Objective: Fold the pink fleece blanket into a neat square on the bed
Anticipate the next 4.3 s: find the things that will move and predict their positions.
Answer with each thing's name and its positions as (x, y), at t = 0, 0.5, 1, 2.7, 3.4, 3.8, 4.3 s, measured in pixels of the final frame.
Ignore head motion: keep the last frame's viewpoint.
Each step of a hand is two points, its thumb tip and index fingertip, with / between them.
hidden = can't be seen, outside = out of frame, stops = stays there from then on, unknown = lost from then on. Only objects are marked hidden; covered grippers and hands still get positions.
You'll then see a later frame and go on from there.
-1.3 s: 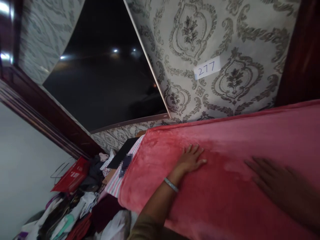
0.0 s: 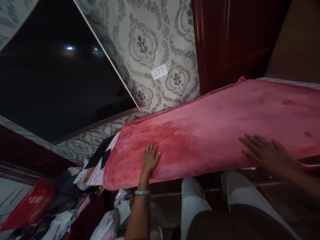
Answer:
left hand: (158, 153)/(156, 145) (185, 140)/(179, 131) (203, 172)/(204, 159) unknown
right hand: (244, 152)/(236, 142) (208, 135)/(205, 127) (208, 137)/(205, 129) (208, 136)/(206, 129) (208, 137)/(205, 130) (186, 149)/(181, 142) (249, 124)/(250, 118)

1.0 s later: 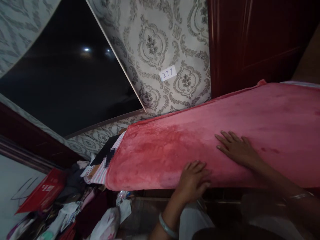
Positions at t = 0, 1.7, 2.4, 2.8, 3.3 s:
right hand: (217, 145)/(215, 136) (218, 144)/(215, 136) (217, 145)/(215, 136) (192, 156)/(186, 148) (268, 134)/(270, 127)

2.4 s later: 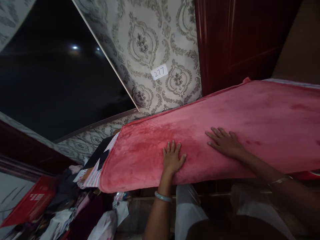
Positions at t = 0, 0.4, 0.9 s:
left hand: (185, 155)/(180, 144) (175, 150)/(172, 141) (177, 153)/(175, 143)
right hand: (209, 141)/(206, 133) (186, 153)/(180, 145) (254, 129)/(255, 122)

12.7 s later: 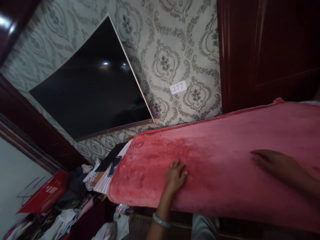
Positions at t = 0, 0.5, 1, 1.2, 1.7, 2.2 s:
pink fleece blanket: (242, 157) (238, 156) (230, 154) stops
left hand: (185, 171)/(185, 163) (168, 146)/(170, 145) (167, 146)/(170, 146) (166, 143)/(168, 144) (172, 146)/(172, 142) (168, 143)/(171, 145)
right hand: (251, 152)/(247, 152) (209, 141)/(209, 141) (208, 142)/(209, 145) (209, 138)/(209, 142) stops

